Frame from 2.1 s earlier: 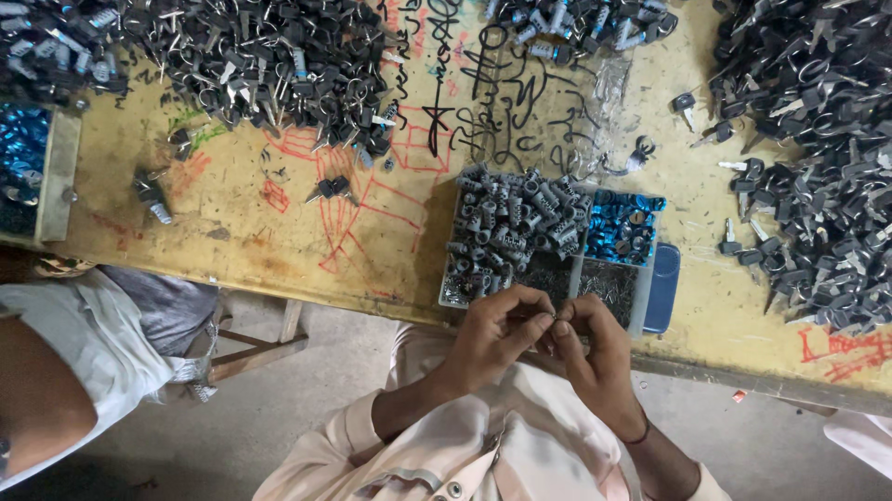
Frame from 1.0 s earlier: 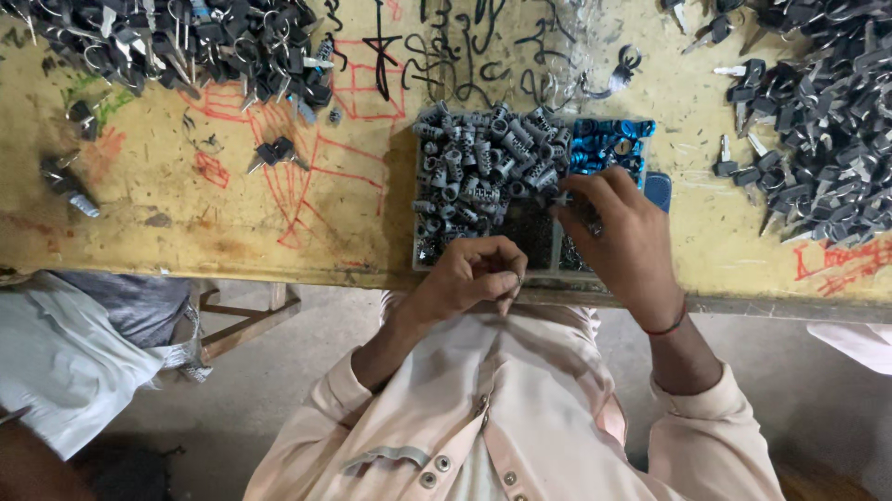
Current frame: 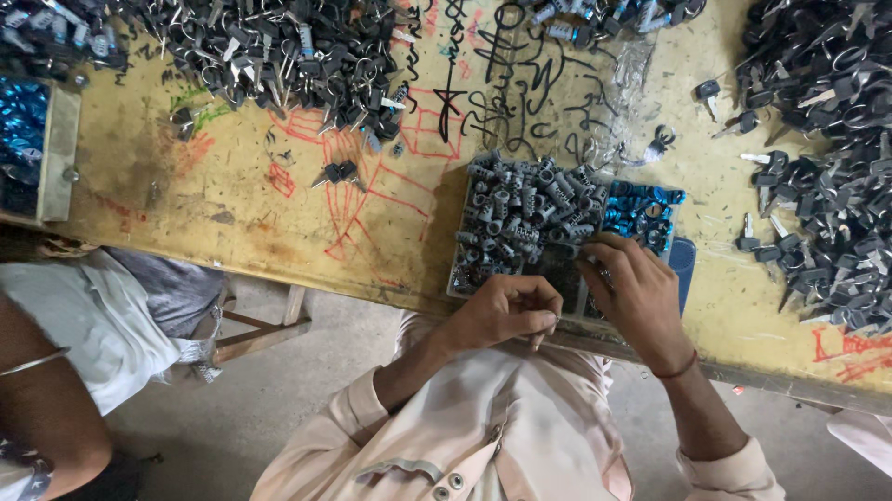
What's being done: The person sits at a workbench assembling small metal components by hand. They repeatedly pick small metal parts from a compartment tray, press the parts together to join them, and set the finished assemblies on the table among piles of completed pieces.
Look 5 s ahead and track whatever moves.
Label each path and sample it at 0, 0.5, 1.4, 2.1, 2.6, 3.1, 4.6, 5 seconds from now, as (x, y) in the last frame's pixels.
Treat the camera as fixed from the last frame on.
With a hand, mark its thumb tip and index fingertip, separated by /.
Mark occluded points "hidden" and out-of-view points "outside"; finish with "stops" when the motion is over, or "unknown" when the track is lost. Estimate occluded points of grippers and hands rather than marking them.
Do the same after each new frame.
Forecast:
grey lock cylinder: (581, 256) (574, 296) (551, 307) (518, 311) (537, 320) (552, 322) (554, 327) (549, 331)
left hand: (551, 319)/(555, 317) (552, 311)/(555, 310) (539, 314)/(531, 314) (508, 318)/(512, 294) (527, 323)/(534, 310) (547, 325)/(550, 314) (543, 335)/(541, 328) (538, 337)/(536, 330)
right hand: (580, 267)/(591, 248) (584, 304)/(575, 277) (574, 318)/(560, 292) (566, 316)/(573, 293) (639, 251)/(651, 248) (638, 251)/(652, 245) (689, 241)/(700, 230) (641, 233)/(645, 221)

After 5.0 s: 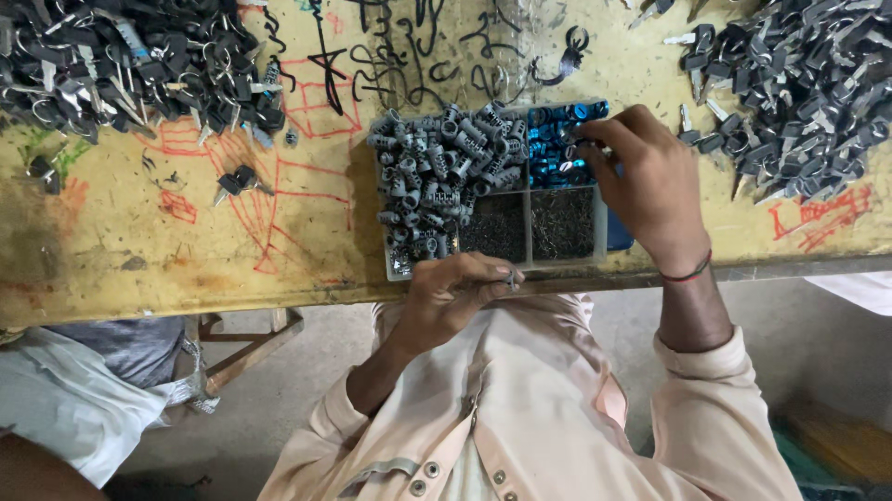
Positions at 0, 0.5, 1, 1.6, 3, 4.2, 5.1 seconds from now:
grey lock cylinder: (511, 278) (475, 254) (462, 276) (433, 269) (507, 237) (675, 155) (675, 155)
blue lock cap: (573, 146) (494, 243) (467, 256) (438, 269) (517, 234) hidden (676, 167)
pair of black-headed keys on a ring: (697, 138) (697, 138) (697, 138) (691, 139) (682, 200) hidden (688, 194)
left hand: (502, 288)/(498, 281) (460, 268)/(468, 264) (443, 274)/(444, 256) (434, 270)/(438, 256) (502, 249)/(510, 225) (441, 266)/(440, 254) (372, 278)/(385, 259)
right hand: (580, 151)/(581, 137) (512, 252)/(494, 242) (469, 287)/(471, 248) (642, 176)/(664, 152) (676, 188)/(657, 184) (668, 198)/(690, 148) (490, 251)/(482, 234)

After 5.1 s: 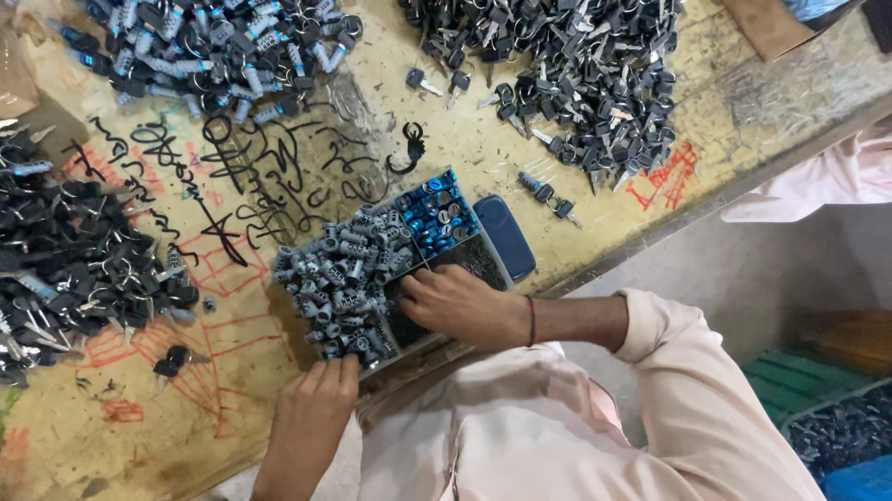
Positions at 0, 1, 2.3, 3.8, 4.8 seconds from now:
left hand: (343, 391)/(349, 367) (338, 395)/(347, 371) (407, 335)/(405, 323) (412, 344)/(400, 324) (428, 335)/(431, 333)
right hand: (433, 316)/(420, 305) (441, 319)/(418, 303) (439, 306)/(424, 289) (434, 338)/(428, 312) (489, 291)/(484, 269)

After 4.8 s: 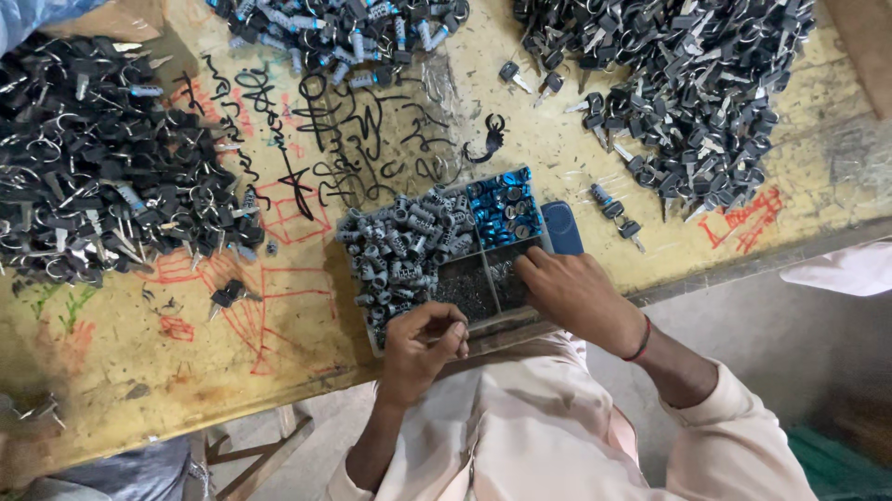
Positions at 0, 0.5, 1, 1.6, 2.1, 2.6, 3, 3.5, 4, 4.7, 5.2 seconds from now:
grey lock cylinder: hidden hidden hidden hidden hidden hidden hidden (468, 216) (487, 304) (468, 313) (445, 331)
left hand: (461, 326)/(463, 324) (440, 323)/(442, 316) (428, 327)/(429, 319) (428, 345)/(432, 337) (432, 343)/(440, 336) (459, 343)/(463, 342) (469, 345)/(472, 343) (472, 341)/(477, 338) (472, 316)/(476, 314) (466, 325)/(465, 330) (443, 335)/(437, 339)
right hand: (529, 297)/(529, 275) (476, 318)/(477, 306) (454, 334)/(456, 318) (454, 347)/(448, 334) (455, 351)/(448, 336) (547, 222)/(545, 209) (485, 213)/(480, 200) (475, 228)/(469, 203) (497, 309)/(482, 290) (507, 317)/(469, 309) (500, 349)/(457, 324)

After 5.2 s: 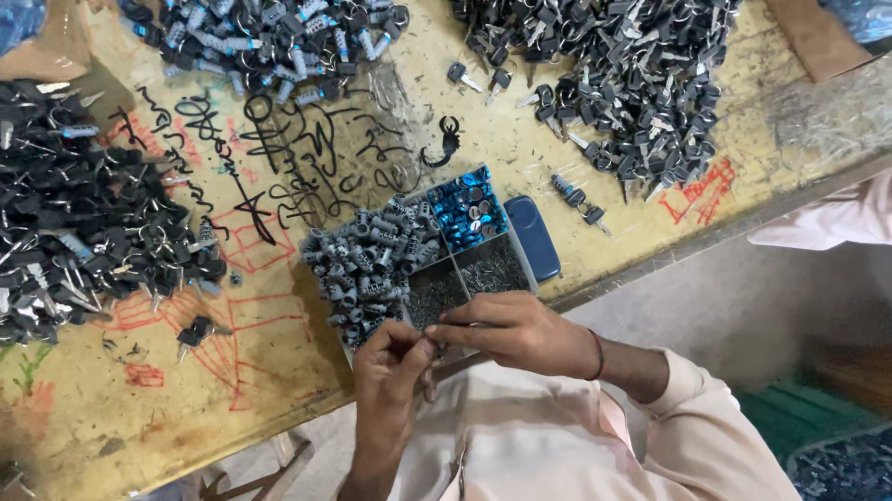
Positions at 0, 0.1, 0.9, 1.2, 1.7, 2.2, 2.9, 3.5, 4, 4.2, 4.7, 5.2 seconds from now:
pair of black-headed keys on a ring: (585, 207) (585, 207) (585, 207) (585, 207) (585, 207) (585, 207) (585, 207) (585, 207) (580, 201) (581, 221) (475, 284) hidden
grey lock cylinder: (426, 338) (427, 336) (416, 333) (394, 339) (412, 339) (427, 349) (439, 333) (447, 328) (434, 345) (437, 341) (403, 321) hidden
blue lock cap: hidden hidden hidden hidden hidden (479, 192) (482, 274) (459, 313) (442, 342) (444, 341) (408, 320) hidden
left hand: (426, 343)/(421, 348) (426, 344)/(422, 346) (413, 341)/(407, 334) (390, 348)/(386, 329) (407, 344)/(405, 330) (421, 356)/(414, 344) (441, 347)/(440, 337) (440, 355)/(437, 329) (443, 349)/(438, 334) (446, 347)/(441, 330) (411, 326)/(412, 311) (380, 342)/(373, 326)
right hand: (484, 348)/(437, 330) (484, 349)/(436, 329) (462, 354)/(435, 324) (452, 345)/(443, 320) (478, 222)/(477, 207) (484, 202)/(479, 193) (497, 283)/(479, 268) (443, 345)/(435, 321) (571, 212)/(592, 186) (578, 241)/(590, 214) (463, 308)/(482, 275) (422, 373)/(407, 333)

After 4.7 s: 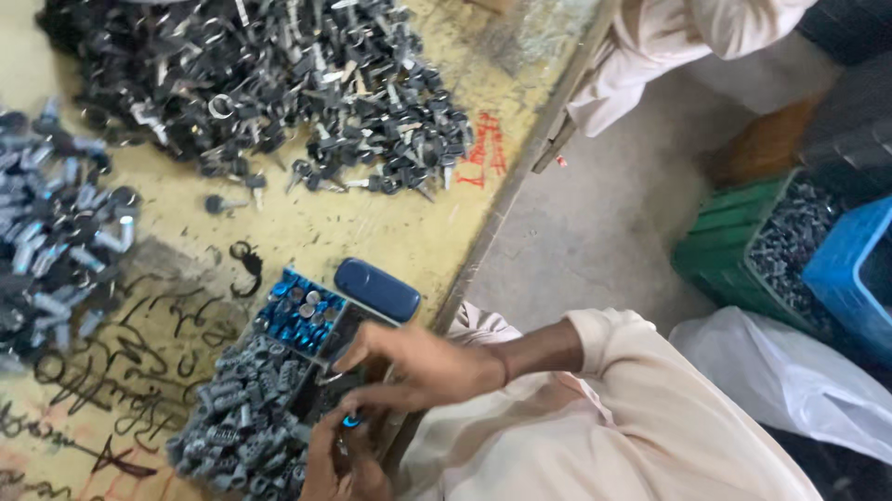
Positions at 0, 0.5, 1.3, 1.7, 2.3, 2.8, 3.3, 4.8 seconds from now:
left hand: (356, 424)/(348, 410) (350, 454)/(336, 444) (356, 466)/(345, 461) (356, 476)/(346, 451) (354, 471)/(348, 459) (365, 463)/(349, 450) (369, 416)/(359, 401) (373, 370)/(367, 359)
right hand: (358, 389)/(352, 350) (379, 464)/(329, 451) (370, 379)/(362, 366) (389, 356)/(377, 349) (378, 361)/(367, 355) (370, 361)/(359, 353) (362, 366)/(357, 366) (373, 348)/(354, 349)

